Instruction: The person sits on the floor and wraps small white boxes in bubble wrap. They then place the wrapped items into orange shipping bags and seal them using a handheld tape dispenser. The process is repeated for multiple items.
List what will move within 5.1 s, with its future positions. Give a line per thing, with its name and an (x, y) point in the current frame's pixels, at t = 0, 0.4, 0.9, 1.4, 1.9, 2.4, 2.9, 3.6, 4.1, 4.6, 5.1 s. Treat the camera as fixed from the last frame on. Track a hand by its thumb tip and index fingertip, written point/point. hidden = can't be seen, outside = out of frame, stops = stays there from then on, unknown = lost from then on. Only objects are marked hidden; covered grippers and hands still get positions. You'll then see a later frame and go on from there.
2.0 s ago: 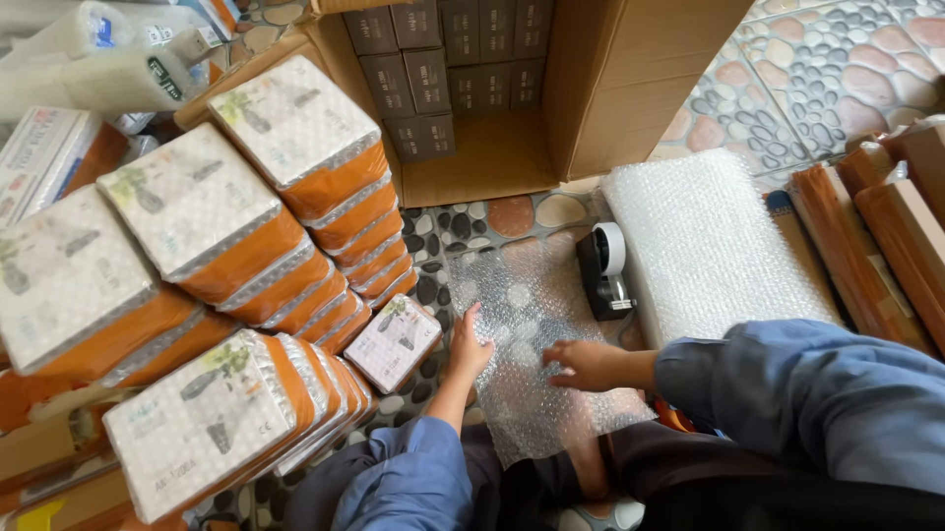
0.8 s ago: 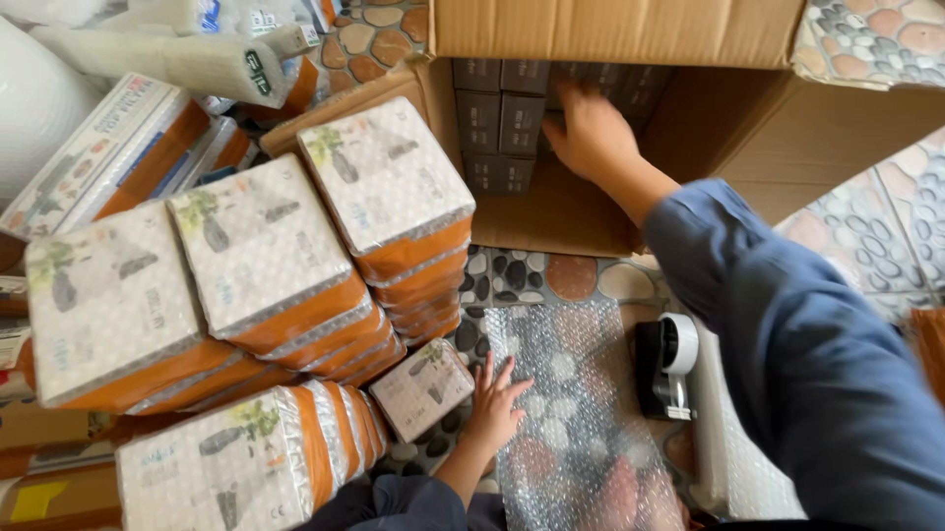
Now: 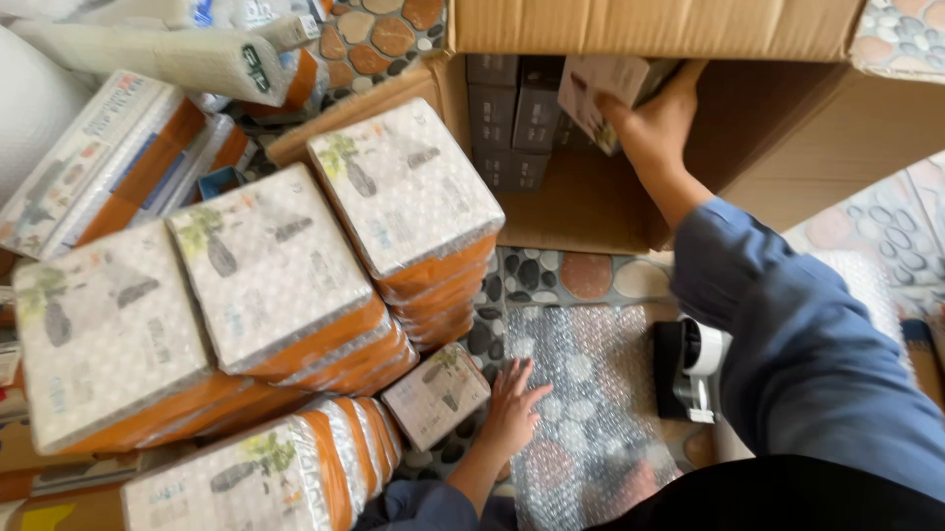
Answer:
small white product box: (602, 97) (599, 382) (587, 360) (595, 364) (650, 432) (650, 432) (650, 432) (650, 432) (653, 429) (713, 444) (717, 503)
bubble wrap sheet: (591, 413) (596, 439) (596, 439) (596, 439) (592, 418) (591, 414) (600, 416) (593, 389) (602, 389) (605, 375) (611, 411)
left hand: (536, 414)/(552, 387) (585, 420)/(534, 345) (572, 390)/(531, 347) (558, 381)/(524, 348) (584, 495)/(558, 420) (597, 518)/(585, 511) (590, 433)/(588, 437) (567, 356)/(566, 356) (555, 355)/(567, 341) (581, 340)/(575, 345) (599, 397)/(595, 385)
right hand: (601, 97)/(669, 51) (602, 391)/(590, 327) (594, 370)/(610, 346) (593, 372)/(610, 346) outside/(593, 475) (616, 511)/(623, 506) (631, 429)/(633, 431) (576, 356)/(578, 340) (566, 371)/(576, 367) (573, 387)/(580, 369) (613, 406)/(603, 404)

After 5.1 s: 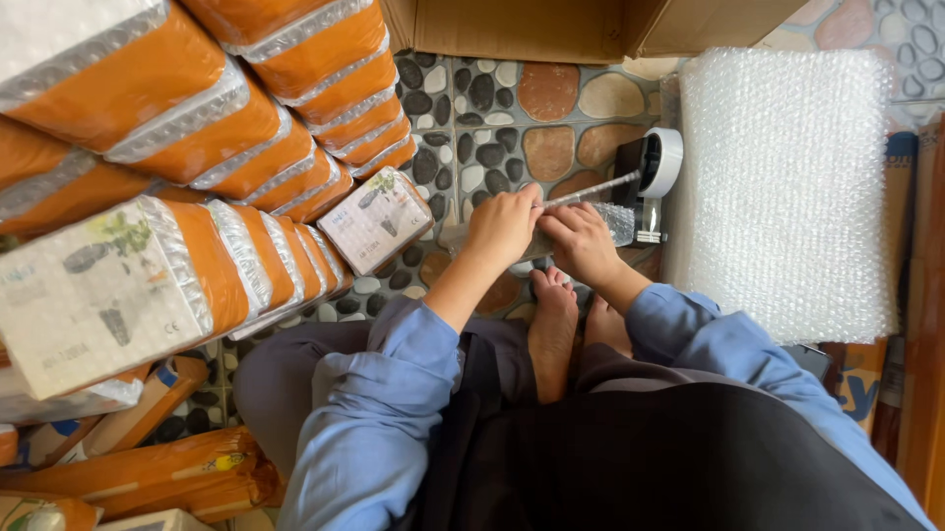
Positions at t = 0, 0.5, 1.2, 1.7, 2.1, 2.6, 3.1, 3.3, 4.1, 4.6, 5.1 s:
small white product box: (543, 232) (548, 239) (566, 271) (548, 296) (551, 281) (552, 297) (551, 315) (558, 336) (545, 296) (553, 345) (548, 277)
bubble wrap sheet: (543, 227) (542, 228) (541, 224) (538, 222) (540, 218) (539, 217) (541, 216) (543, 218) (542, 216) (534, 222) (539, 203)
left hand: (537, 217)/(534, 205) (538, 241)/(544, 214) (541, 228)/(547, 216) (530, 252)/(546, 233) (531, 245)/(547, 230) (530, 244)/(548, 231) (531, 246)/(550, 231) (533, 248)/(553, 234) (540, 247)/(535, 225) (410, 248)/(393, 227) (534, 252)/(503, 213)
right hand: (551, 226)/(542, 226) (637, 186)/(629, 180) (558, 263)/(542, 246) (562, 220)/(559, 214) (670, 216)/(680, 203) (660, 221)/(659, 226) (636, 256)/(631, 264) (589, 232)/(588, 238) (542, 246)/(568, 244) (501, 278)/(502, 180) (559, 243)/(565, 178)

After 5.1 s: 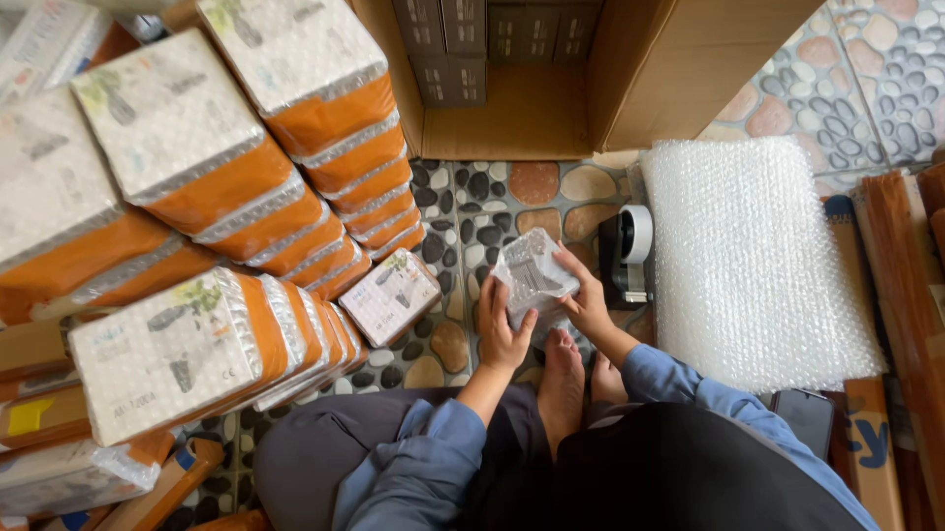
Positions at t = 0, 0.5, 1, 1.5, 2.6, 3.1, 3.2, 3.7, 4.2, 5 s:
small white product box: (536, 280) (543, 290) (546, 301) (550, 311) (557, 303) (558, 299) (558, 299) (550, 297) (550, 298) (556, 279)
bubble wrap sheet: (536, 274) (543, 286) (546, 297) (550, 308) (557, 302) (558, 298) (558, 298) (550, 295) (550, 296) (557, 272)
left hand: (535, 314)/(505, 283) (544, 319)/(530, 290) (542, 296)/(533, 287) (544, 301)/(548, 302) (556, 312)/(559, 297) (554, 310)/(564, 305) (556, 312)/(563, 305) (555, 312)/(560, 314) (555, 317)/(545, 307) (558, 331)/(526, 288)
right hand: (556, 303)/(555, 250) (558, 316)/(559, 273) (556, 287)/(563, 284) (556, 295)/(559, 284) (726, 291)/(740, 269) (644, 284)/(645, 291) (644, 300)/(646, 308) (568, 301)/(571, 310) (558, 318)/(584, 317) (580, 324)/(584, 268)

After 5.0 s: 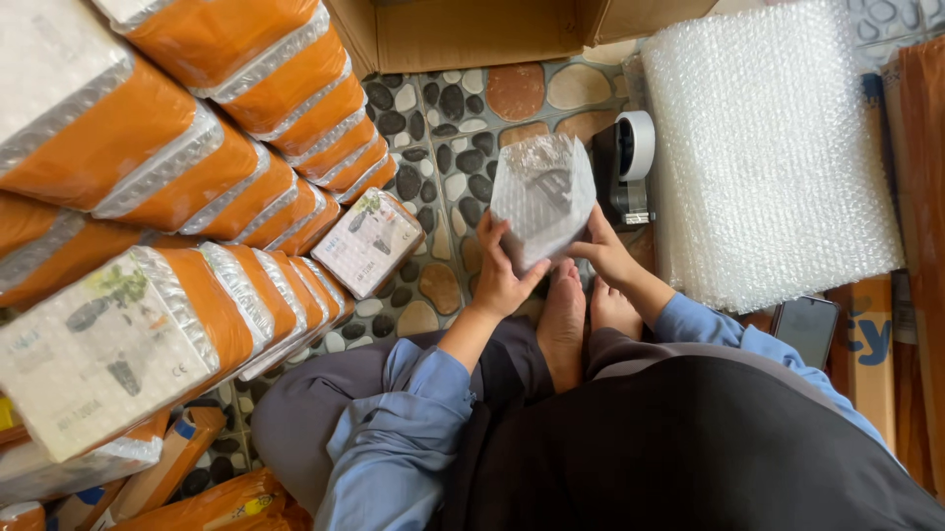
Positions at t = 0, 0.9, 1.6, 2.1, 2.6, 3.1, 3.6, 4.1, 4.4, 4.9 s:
small white product box: (542, 207) (528, 210) (526, 219) (532, 231) (541, 247) (543, 233) (540, 239) (535, 236) stops
bubble wrap sheet: (542, 199) (528, 206) (526, 214) (532, 227) (541, 245) (543, 230) (540, 238) (535, 235) stops
left hand: (546, 265)/(509, 221) (524, 255)/(508, 219) (531, 237)/(519, 221) (528, 233)/(522, 211) (530, 246)/(523, 257) (547, 259)/(546, 245) (544, 259)/(545, 244) (540, 254)/(545, 243) (531, 250)/(534, 261) (543, 247)/(528, 226)
right hand: (570, 253)/(572, 190) (606, 215)/(618, 178) (541, 227)/(568, 222) (538, 227)/(530, 208) (544, 250)/(552, 229) (564, 236)/(570, 232) (637, 215)/(639, 225) (588, 226)/(588, 230) (532, 237)/(558, 250) (614, 295)/(622, 287)

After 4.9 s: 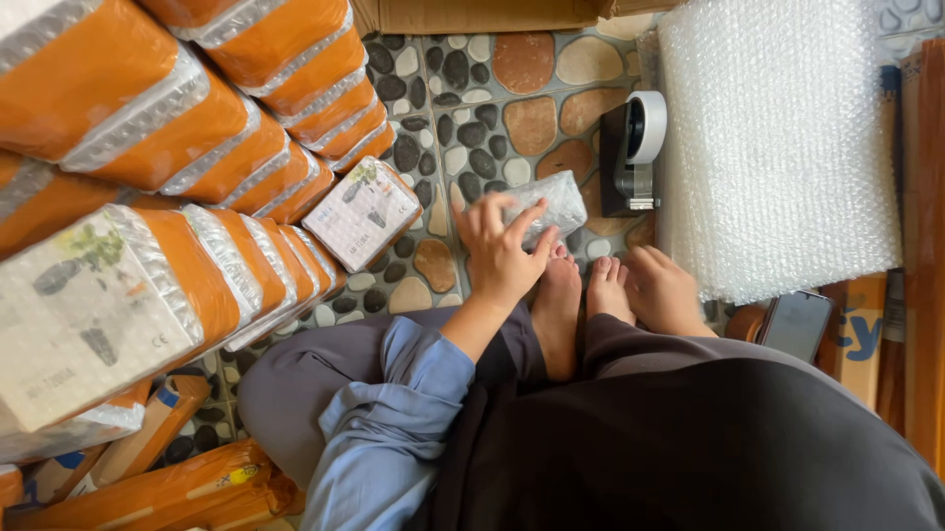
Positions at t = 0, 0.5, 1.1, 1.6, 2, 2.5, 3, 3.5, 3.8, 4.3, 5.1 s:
small white product box: (540, 208) (562, 206) (559, 203) (548, 195) (515, 182) (527, 187) (523, 192) (512, 188) (499, 180) (496, 186) (502, 175)
bubble wrap sheet: (540, 208) (562, 206) (559, 200) (548, 195) (515, 182) (527, 187) (523, 192) (512, 188) (499, 180) (496, 186) (502, 175)
orange and blue handheld tape dispenser: (666, 313) (666, 313) (618, 218) (594, 206) (594, 232) (597, 212) (594, 221) (590, 236) (578, 227) (593, 234) (606, 225)
left hand: (553, 225)/(539, 202) (565, 230)/(568, 170) (565, 230)/(581, 175) (554, 238)/(572, 172) (499, 198)/(502, 131) (547, 236)/(571, 176) (535, 233)/(576, 160) (485, 205)/(496, 140) (521, 239)/(562, 181) (484, 212)/(492, 144) (485, 202)/(541, 149)
right hand: (619, 278)/(629, 270) (675, 348)/(694, 326) (631, 260)/(604, 191) (605, 253)/(589, 179) (602, 267)/(583, 204) (604, 259)/(583, 183) (608, 265)/(582, 193) (598, 274)/(577, 210) (591, 271)/(567, 207) (602, 272)/(573, 206) (583, 256)/(548, 195)

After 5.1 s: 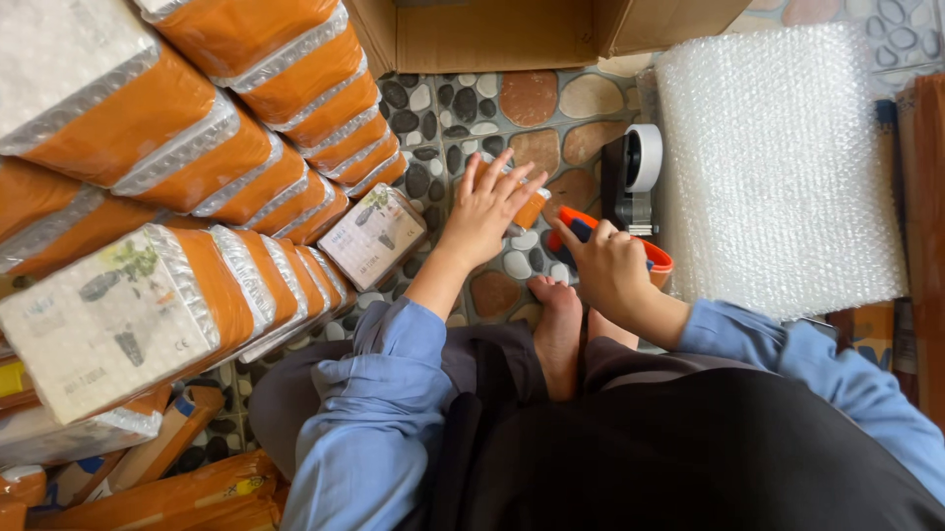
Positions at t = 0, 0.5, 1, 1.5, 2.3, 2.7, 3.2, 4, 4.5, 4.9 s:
small white product box: (508, 199) (469, 214) (375, 228) (368, 220) (362, 232) stops
bubble wrap sheet: (508, 199) (469, 214) (375, 228) (368, 220) (362, 232) stops
orange and blue handheld tape dispenser: (608, 246) (691, 311) (706, 336) (706, 336) (706, 336) (706, 336) (706, 336) (706, 336) hidden hidden
bubble wrap sheet: hidden (778, 170) (778, 170) (778, 170) (777, 187) (768, 180) (715, 191) (529, 247) (520, 236) (520, 242)
left hand: (491, 224)/(542, 175) (468, 222)/(417, 190) (345, 228)/(344, 237) (361, 245)/(383, 275) (362, 260)/(384, 270) (386, 264)/(396, 265) (515, 239)/(516, 215) (477, 239)/(465, 192) stops
right hand: (585, 276)/(549, 218) (654, 325)/(654, 278) (611, 282)/(621, 280) (712, 328)/(722, 320) (751, 269)/(762, 249) (792, 250)/(796, 246) (653, 251)/(619, 210) (462, 101)/(488, 69) outside outside

